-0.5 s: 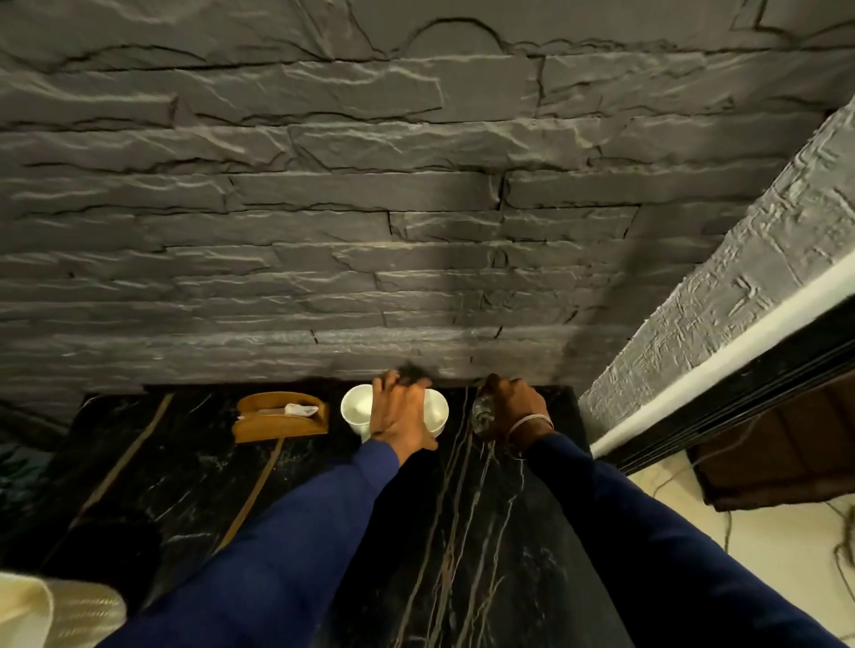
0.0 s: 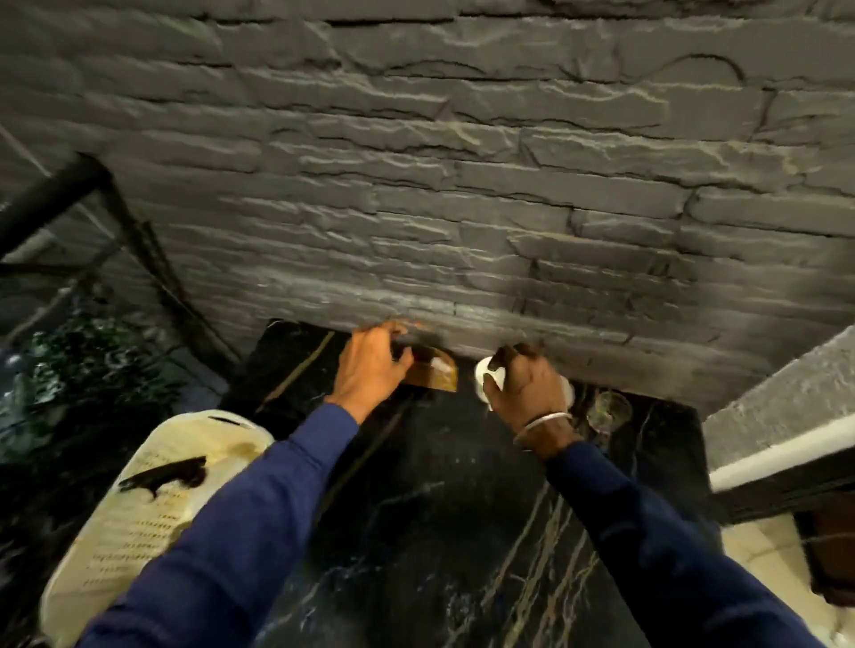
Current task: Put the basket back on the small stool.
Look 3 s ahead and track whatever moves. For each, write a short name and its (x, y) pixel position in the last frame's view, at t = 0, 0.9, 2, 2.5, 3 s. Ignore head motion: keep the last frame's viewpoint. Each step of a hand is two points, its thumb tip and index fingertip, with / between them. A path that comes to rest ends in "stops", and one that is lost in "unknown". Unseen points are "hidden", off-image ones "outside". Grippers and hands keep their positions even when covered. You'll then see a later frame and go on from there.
cream plastic basket: (147, 514) (222, 511) outside outside outside
left hand: (408, 351)/(402, 334) (56, 570)/(45, 560) outside outside outside
right hand: (490, 382)/(499, 374) (245, 450)/(281, 424) outside outside outside

